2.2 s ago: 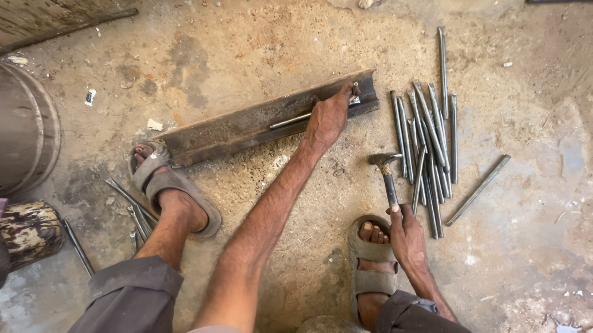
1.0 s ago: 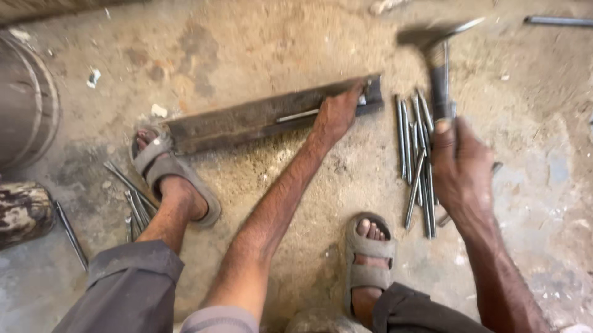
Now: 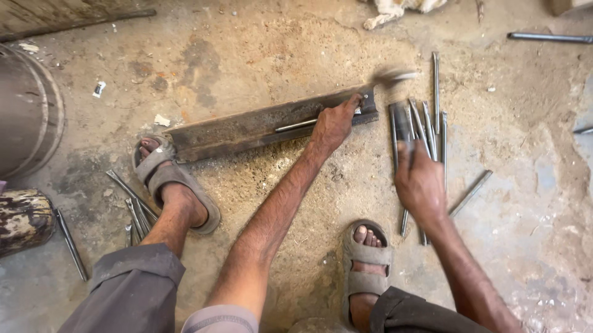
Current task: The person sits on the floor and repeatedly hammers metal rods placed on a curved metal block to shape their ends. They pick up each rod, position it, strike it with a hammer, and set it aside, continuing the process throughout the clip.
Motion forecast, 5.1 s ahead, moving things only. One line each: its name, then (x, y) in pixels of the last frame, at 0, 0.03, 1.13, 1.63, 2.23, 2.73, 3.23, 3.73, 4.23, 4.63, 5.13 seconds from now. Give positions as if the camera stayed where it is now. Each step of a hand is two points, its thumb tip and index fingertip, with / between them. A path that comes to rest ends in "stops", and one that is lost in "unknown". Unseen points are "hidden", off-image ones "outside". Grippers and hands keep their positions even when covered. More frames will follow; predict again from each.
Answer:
hammer: (400, 120) (391, 117) (423, 184) (405, 229) (399, 224) (409, 195) (404, 192) (372, 177) (394, 193) (383, 194) (388, 196)
small metal punch: (361, 99) (359, 99) (317, 102) (312, 105) (111, 229) (227, 193) (345, 156) (332, 141) (341, 119) (337, 116) (356, 89)
steel rod with flattened end: (316, 121) (316, 121) (316, 121) (317, 120) (121, 230) stops
steel rod with flattened end: hidden hidden hidden hidden hidden hidden (389, 192) (342, 127) (329, 117) (328, 119) (322, 121)
left hand: (344, 109)/(357, 91) (343, 109)/(356, 92) (317, 113)/(315, 102) (300, 123)/(300, 106) (121, 239)/(106, 232) (163, 163)/(147, 156) (348, 180)/(338, 169) (328, 147)/(328, 134) (312, 126)/(327, 108) (327, 126)/(328, 105) (359, 100)/(363, 91)
right hand: (416, 138)/(414, 147) (412, 141)/(412, 149) (428, 209)/(413, 224) (412, 252)/(402, 268) (406, 246)/(404, 256) (396, 223)/(410, 227) (382, 220)/(386, 221) (355, 205)/(358, 207) (375, 216)/(375, 223) (366, 217)/(367, 223) (371, 219)/(371, 226)

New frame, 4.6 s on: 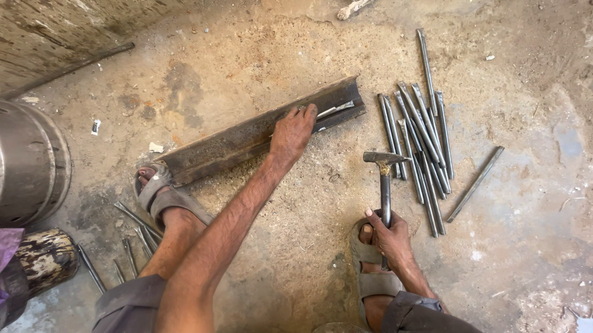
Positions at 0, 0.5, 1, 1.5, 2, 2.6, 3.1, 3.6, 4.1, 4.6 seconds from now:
hammer: (385, 187) (391, 188) (385, 189) (381, 189) (379, 189) (393, 148) (393, 126) (384, 89) (413, 61) (439, 61)
small metal punch: (324, 113) (337, 82) (345, 91) (348, 93) (344, 91) (347, 89) (355, 89) stops
left hand: (315, 125)/(313, 103) (342, 93)/(345, 83) (345, 101)/(342, 85) (346, 102)/(339, 82) (340, 102)/(335, 81) (337, 103)/(336, 74) (338, 102)/(344, 76) (341, 102)/(347, 75) (341, 100)/(347, 74) (341, 103)/(347, 80)
right hand: (369, 214)/(372, 220) (375, 216)/(377, 222) (371, 217)/(373, 224) (370, 216)/(372, 223) (371, 215)/(373, 219) (401, 177)/(392, 184) (406, 154)/(400, 161) (404, 112)/(407, 121) (421, 107)/(421, 125) (420, 109)/(418, 123)

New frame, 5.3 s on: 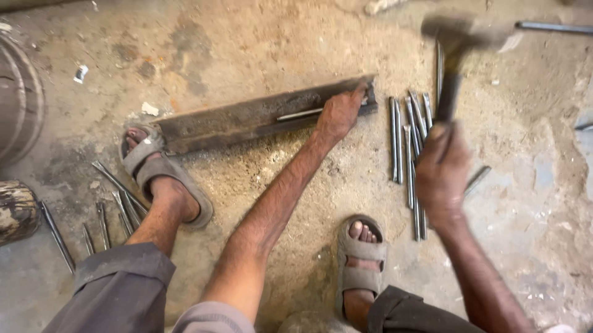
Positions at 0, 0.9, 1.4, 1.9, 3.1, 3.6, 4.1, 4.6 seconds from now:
hammer: (449, 88) (408, 215) (410, 137) (399, 106) (406, 237) (399, 234) (403, 152) (401, 155)
small metal punch: (365, 89) (351, 87) (358, 89) (361, 91) (313, 90) (130, 154) (30, 187) (329, 142)
steel rod with flattened end: (320, 111) (320, 111) (320, 111) (320, 111) (312, 107) (146, 155) (104, 226) (104, 226)
left hand: (351, 101)/(363, 78) (349, 97)/(353, 89) (352, 96)/(354, 91) (351, 99)/(356, 89) (304, 114)/(300, 93) (124, 184)/(117, 167) (76, 191)/(51, 195) (316, 161)/(310, 153)
right hand: (430, 125)/(423, 143) (412, 238)/(399, 252) (421, 168)/(412, 179) (410, 126)/(410, 143) (401, 252)/(401, 259) (384, 247)/(391, 251) (385, 174)/(403, 177) (387, 186)/(392, 189)

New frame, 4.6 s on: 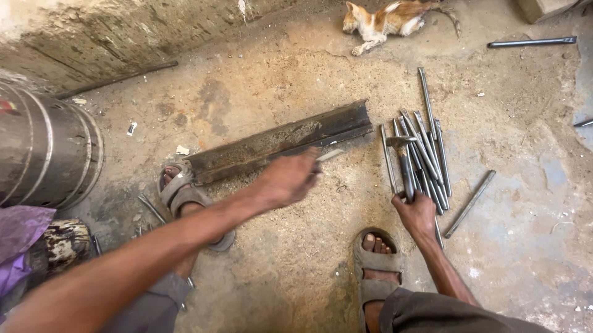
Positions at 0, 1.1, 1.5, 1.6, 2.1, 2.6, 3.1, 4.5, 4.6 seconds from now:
hammer: (406, 168) (404, 203) (393, 202) (392, 203) (393, 202) (394, 203) (394, 203) (383, 80) (392, 72)
small metal punch: (327, 155) (343, 138) (342, 136) (341, 134) (342, 113) (350, 111) (352, 116) (357, 113) (360, 113)
steel rod with flattened end: (388, 160) (322, 137) stops
left hand: (317, 172)/(313, 168) (324, 140)/(331, 128) (322, 139)/(329, 126) (322, 138)/(329, 125) (335, 124)/(335, 119) (348, 118)/(352, 109) (349, 124)/(345, 107) (349, 123)/(351, 105) (350, 121)/(351, 105)
right hand: (397, 200)/(403, 202) (395, 225)/(396, 229) (385, 225)/(389, 229) (384, 225)/(389, 231) (385, 226)/(389, 233) (385, 227)/(389, 232) (385, 226)/(389, 232) (403, 107)/(404, 120) (406, 105)/(412, 106)

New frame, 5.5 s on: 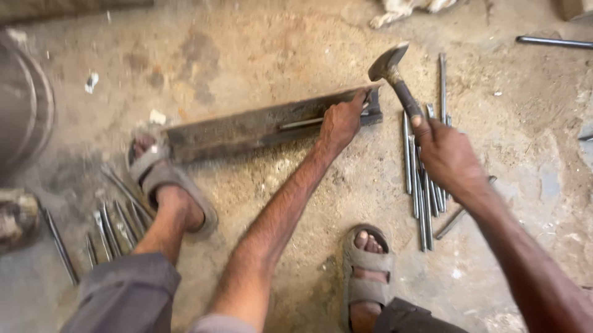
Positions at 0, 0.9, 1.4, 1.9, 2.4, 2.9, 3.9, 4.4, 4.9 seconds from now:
hammer: (404, 96) (450, 146) (413, 235) (412, 235) (404, 222) (405, 221) (435, 187) (442, 179) (456, 164)
small metal punch: (367, 97) (359, 97) (329, 120) (327, 106) (314, 107) (58, 192) (159, 200) (328, 168) (355, 150)
steel rod with flattened end: (322, 120) (322, 120) (323, 121) (323, 122) (311, 119) (82, 188) hidden hidden hidden
left hand: (354, 110)/(363, 88) (351, 103)/(356, 91) (321, 128)/(317, 116) (313, 120)/(316, 103) (295, 117)/(302, 99) (85, 211)/(63, 197) (200, 228)/(179, 205) (318, 187)/(312, 168) (345, 167)/(343, 150)
right hand: (428, 110)/(426, 131) (455, 183)/(439, 200) (419, 258)/(413, 271) (416, 254)/(407, 271) (407, 243)/(402, 249) (410, 243)/(411, 246) (416, 209)/(442, 205) (435, 206)/(452, 205) (438, 193)/(444, 194)

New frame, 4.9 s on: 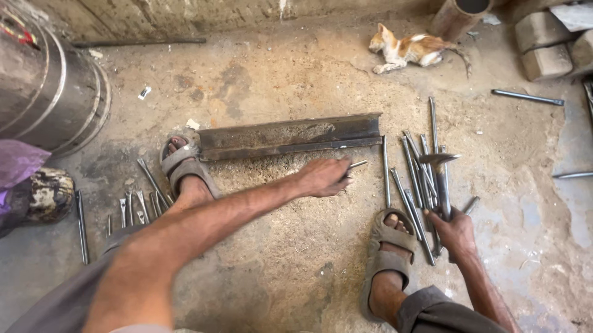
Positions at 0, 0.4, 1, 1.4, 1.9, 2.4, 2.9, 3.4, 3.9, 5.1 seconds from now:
hammer: (443, 188) (404, 140) (413, 164) (410, 200) (404, 202) (394, 200) (394, 201) (395, 201) (396, 205) (391, 205)
small metal punch: (356, 166) (352, 141) (324, 134) (317, 136) (308, 139) (312, 136) (310, 136) (344, 126) (348, 133) (353, 135)
steel rod with flattened end: (426, 190) (380, 153) (327, 134) (324, 141) stops
left hand: (346, 179)/(346, 166) (368, 160)/(359, 155) (307, 141)/(313, 127) (298, 147)/(305, 137) (297, 144)/(300, 131) (299, 141)/(303, 125) (296, 146)/(301, 127) (343, 137)/(344, 137) (344, 136)/(351, 128) (345, 137)/(358, 124)
right hand: (428, 212)/(434, 215) (380, 159)/(385, 163) (396, 181)/(390, 185) (399, 217)/(393, 222) (393, 220)/(389, 225) (385, 219)/(385, 228) (385, 220)/(385, 227) (386, 220)/(385, 229) (386, 225)/(383, 232) (382, 223)/(380, 233)

